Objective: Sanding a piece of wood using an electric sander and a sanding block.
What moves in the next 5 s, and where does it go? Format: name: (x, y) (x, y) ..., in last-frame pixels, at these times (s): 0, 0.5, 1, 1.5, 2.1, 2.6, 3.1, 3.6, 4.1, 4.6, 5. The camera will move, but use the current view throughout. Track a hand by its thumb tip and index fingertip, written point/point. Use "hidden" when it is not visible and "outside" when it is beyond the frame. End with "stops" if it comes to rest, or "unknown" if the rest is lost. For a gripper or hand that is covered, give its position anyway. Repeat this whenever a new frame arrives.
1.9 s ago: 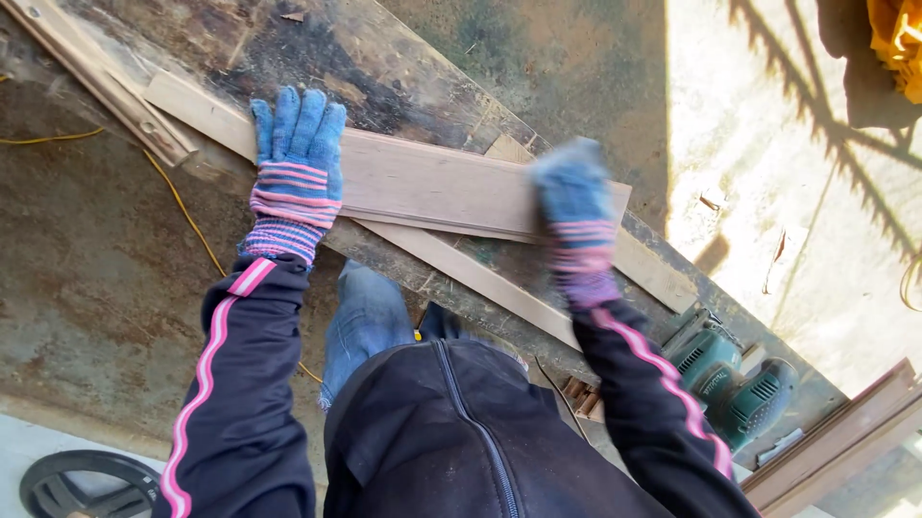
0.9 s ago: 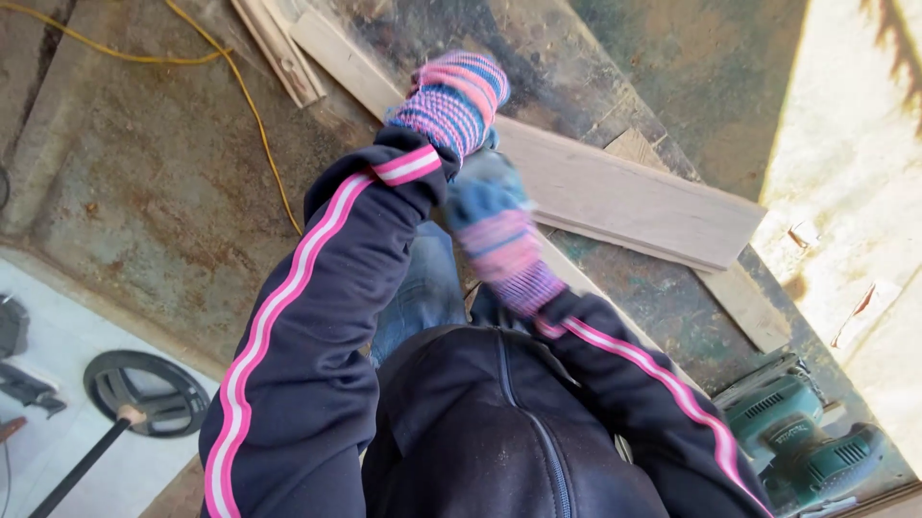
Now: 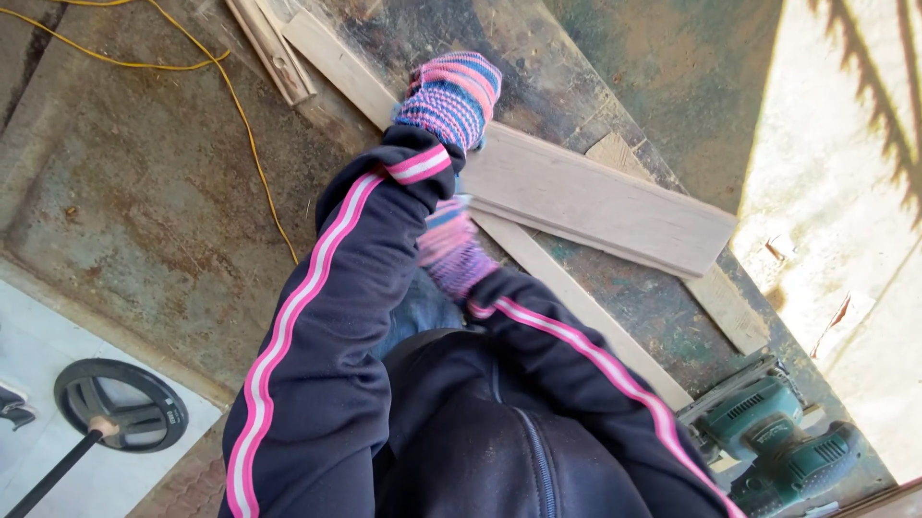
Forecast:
pale blue-grey sanding block: (475, 188) (456, 178) (473, 182) (545, 216) (515, 205) (618, 234) (603, 232) (670, 259) (690, 261) (772, 295) (609, 244)
left hand: (460, 77)/(437, 61) (456, 84)/(431, 70) (461, 73)/(441, 53) (462, 68)/(440, 56) (452, 66)/(440, 58) (483, 64)/(468, 55) (566, 172)/(577, 138) (559, 171)/(568, 138) (559, 169)/(566, 139) (557, 169)/(565, 136) (555, 163)/(561, 133)
right hand: (455, 234)/(453, 220) (456, 223)/(452, 205) (462, 208)/(456, 203) (516, 244)/(508, 219) (502, 240)/(485, 212) (600, 265)/(582, 236) (577, 256)/(568, 237) (639, 279)/(628, 254) (656, 282)/(647, 259) (743, 301)/(736, 280) (593, 268)/(588, 243)

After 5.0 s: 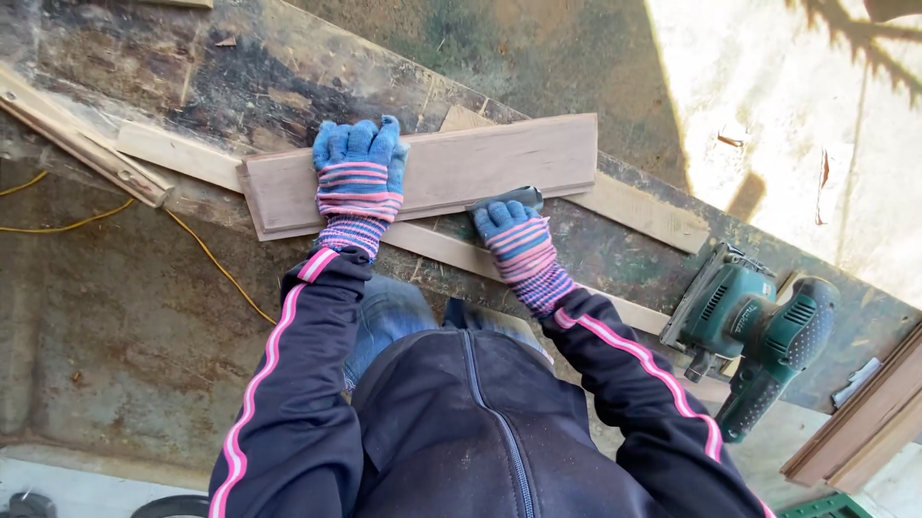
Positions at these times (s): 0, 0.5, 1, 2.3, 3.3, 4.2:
wide grooved wooden board: (422, 176) (426, 176) (424, 172) (468, 154) (379, 182) (485, 194)
pale blue-grey sanding block: (506, 203) (477, 199) (506, 189) hidden (619, 226) (317, 151)
left hand: (406, 151)/(394, 122) (407, 152)/(394, 120) (403, 153)/(393, 122) (375, 110)/(345, 87) (304, 101)/(280, 101) (412, 276)/(401, 256)
right hand: (501, 232)/(484, 210) (475, 226)/(453, 204) (505, 219)/(487, 201) (352, 228)/(347, 204) (574, 238)/(565, 222) (323, 200)/(305, 168)

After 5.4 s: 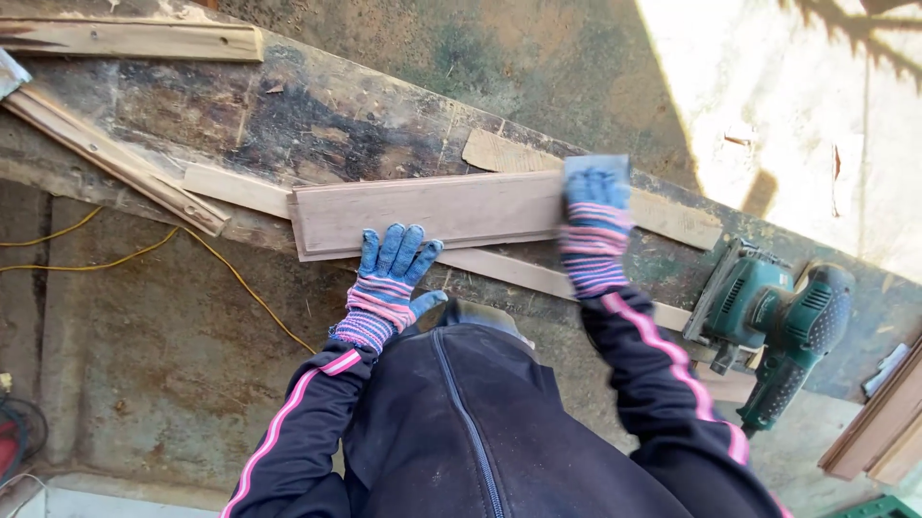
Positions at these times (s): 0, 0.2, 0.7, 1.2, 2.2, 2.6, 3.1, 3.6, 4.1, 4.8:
wide grooved wooden board: (449, 211) (452, 211) (477, 207) (471, 205) (459, 209) (463, 212) (461, 206) (437, 219) (446, 209) (443, 201)
pale blue-grey sanding block: (595, 173) (440, 191) (369, 172) (304, 235) (314, 173) (345, 225) (315, 166) (328, 224) (325, 235) (387, 166)
left hand: (441, 300)/(436, 241) (440, 300)/(431, 239) (443, 292)/(440, 249) (460, 271)/(447, 235) (476, 287)/(462, 237) (474, 286)/(451, 247) (469, 280)/(437, 248) (449, 290)/(427, 260) (458, 278)/(431, 229) (439, 277)/(424, 223)
right hand: (558, 204)/(552, 174) (445, 228)/(432, 198) (387, 209)/(369, 183) (338, 252)/(306, 235) (349, 221)/(333, 211) (344, 203)/(339, 199) (323, 199)/(318, 186) (324, 164)/(317, 149) (344, 250)/(326, 219) (394, 204)/(368, 187)

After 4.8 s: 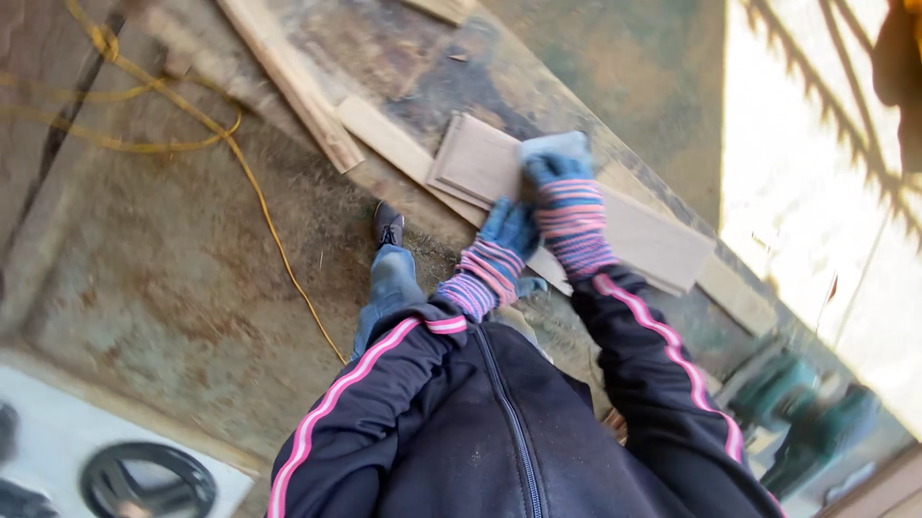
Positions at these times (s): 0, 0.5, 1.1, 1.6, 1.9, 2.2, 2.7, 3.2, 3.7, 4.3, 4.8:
wide grooved wooden board: (571, 206) (620, 253) (553, 235) (532, 236) (534, 241) (522, 239) (490, 243) (518, 256) (497, 241) (503, 244) (483, 236)
pale blue-grey sanding block: (555, 155) (669, 270) (511, 237) (567, 267) (507, 256) (587, 262) (533, 217) (527, 231) (486, 208) (527, 204) (420, 251)
left hand: (533, 274)/(544, 219) (542, 193)/(503, 139) (441, 210)/(451, 186) (415, 205)/(419, 179) (419, 209)/(423, 179) (409, 209)/(417, 184) (387, 261)/(385, 218) (408, 298)/(415, 228) (380, 305)/(388, 243) (388, 311)/(390, 244) (308, 222)/(366, 203)
right hand: (542, 192)/(528, 167) (628, 283)/(648, 254) (511, 279)/(539, 235) (542, 299)/(548, 262) (512, 293)/(506, 249) (561, 286)/(575, 248) (565, 246)/(576, 210) (507, 284)/(508, 230) (477, 280)/(468, 234) (529, 254)/(524, 214) (453, 284)/(429, 249)

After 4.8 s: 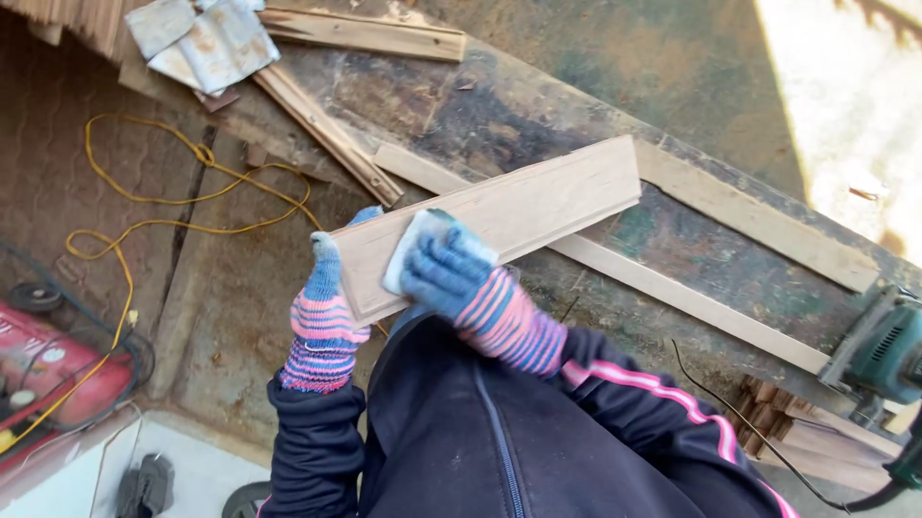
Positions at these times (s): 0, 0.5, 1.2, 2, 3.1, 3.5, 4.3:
wide grooved wooden board: (486, 224) (446, 234) (406, 239) (437, 231) (466, 237) (470, 236) (466, 251)
pale blue-grey sanding block: (432, 252) (331, 265) (426, 261) (363, 314) (607, 171) (644, 157) (602, 219)
left hand: (319, 239)/(377, 220) (245, 264)/(342, 229) (272, 259)/(315, 229) (288, 266)/(335, 233) (376, 322)/(365, 297) (379, 326)/(369, 293) (304, 280)/(338, 273)
right hand: (473, 279)/(438, 248) (364, 309)/(314, 285) (413, 317)/(398, 288) (366, 365)/(337, 341) (604, 203)/(579, 187) (614, 192)/(603, 167) (582, 254)/(576, 219)

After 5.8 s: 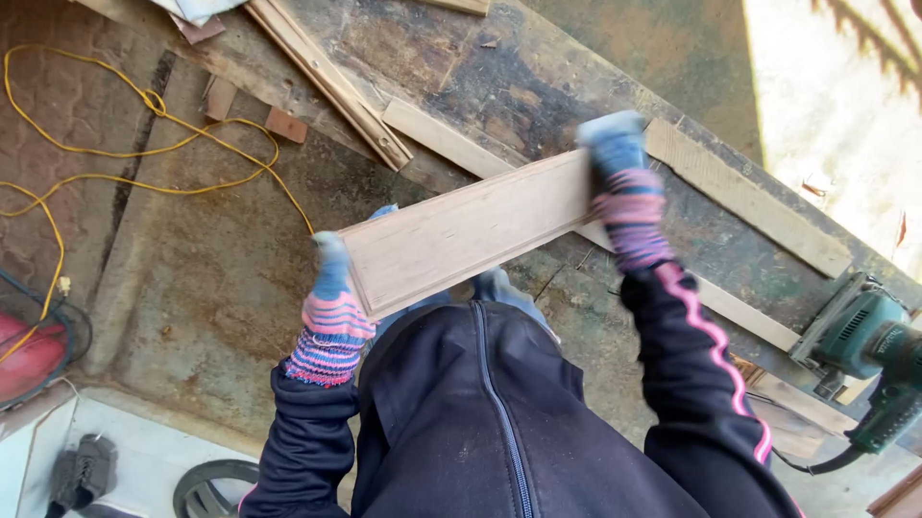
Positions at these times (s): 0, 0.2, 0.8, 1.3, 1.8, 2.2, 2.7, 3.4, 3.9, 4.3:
wide grooved wooden board: (487, 224) (500, 219) (526, 205) (520, 207) (539, 207) (562, 197) (662, 179) (646, 174) stops
pale blue-grey sanding block: (609, 135) (524, 177) (419, 265) (480, 241) (484, 241) (666, 199) (677, 194) (700, 185) (704, 173) (622, 204)
left hand: (309, 239)/(388, 219) (376, 240)/(393, 215) (350, 220)/(405, 210) (347, 220)/(402, 212) (398, 216)/(427, 202) (446, 239)/(433, 227) (496, 224)/(545, 211) (483, 225)/(467, 218) (487, 223)/(485, 211) (487, 227)/(496, 202)
right hand: (593, 180)/(583, 139) (530, 223)/(511, 190) (461, 282)/(428, 259) (495, 280)/(470, 259) (496, 271)/(482, 246) (637, 225)/(639, 196) (664, 217)/(672, 200) (681, 207)/(686, 178) (690, 189)/(700, 166) (618, 229)/(614, 206)

